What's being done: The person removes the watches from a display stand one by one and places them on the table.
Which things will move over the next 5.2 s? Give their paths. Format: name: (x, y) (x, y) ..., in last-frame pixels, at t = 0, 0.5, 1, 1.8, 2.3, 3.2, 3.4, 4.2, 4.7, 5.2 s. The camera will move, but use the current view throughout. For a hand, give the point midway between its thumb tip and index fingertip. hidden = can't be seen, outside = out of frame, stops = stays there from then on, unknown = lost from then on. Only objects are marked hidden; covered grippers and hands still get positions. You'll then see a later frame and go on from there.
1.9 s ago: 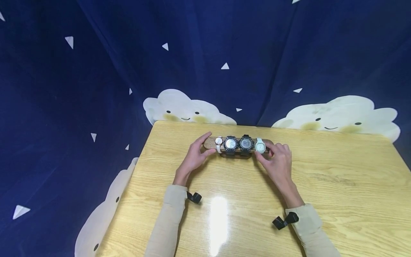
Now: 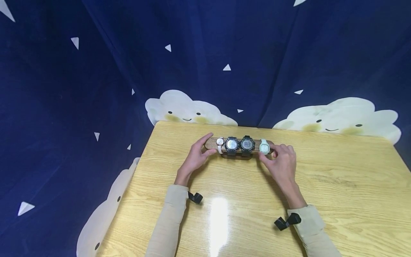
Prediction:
mint green digital watch: (265, 148) (267, 147) (269, 147) (271, 147) (273, 147) (275, 146) (276, 146) stops
right hand: (265, 149) (269, 148) (270, 148) (272, 148) (275, 148) (277, 147) (278, 147) stops

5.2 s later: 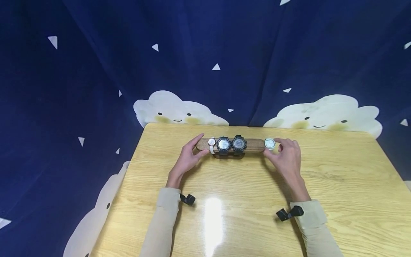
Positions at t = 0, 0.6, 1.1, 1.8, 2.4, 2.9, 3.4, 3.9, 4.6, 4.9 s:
mint green digital watch: (270, 143) (273, 142) (274, 143) (275, 143) (278, 143) stops
right hand: (272, 145) (274, 144) (276, 145) (277, 145) (281, 146) (284, 146) (283, 146) (283, 148) stops

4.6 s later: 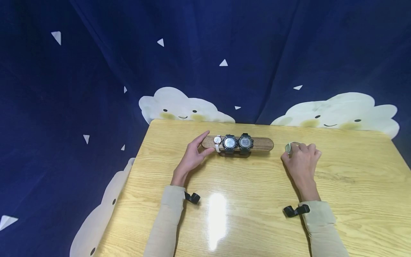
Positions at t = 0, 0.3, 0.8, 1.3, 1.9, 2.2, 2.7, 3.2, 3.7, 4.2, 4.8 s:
mint green digital watch: (289, 148) (290, 148) (290, 148) (292, 150) (298, 151) stops
right hand: (291, 150) (291, 151) (291, 151) (289, 147) (285, 143) (282, 142) (274, 142) (271, 144) (261, 146) (254, 147) (250, 147)

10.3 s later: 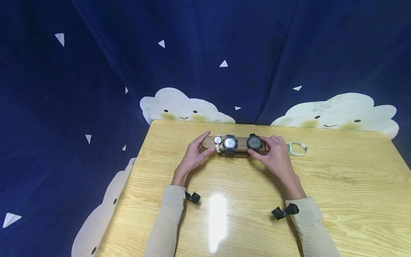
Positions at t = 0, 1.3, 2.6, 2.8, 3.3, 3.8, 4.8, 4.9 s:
black digital watch with dark face: (254, 143) (256, 143) (259, 143) (260, 143) (261, 143) stops
right hand: (256, 145) (258, 146) (261, 146) (262, 146) (263, 146) stops

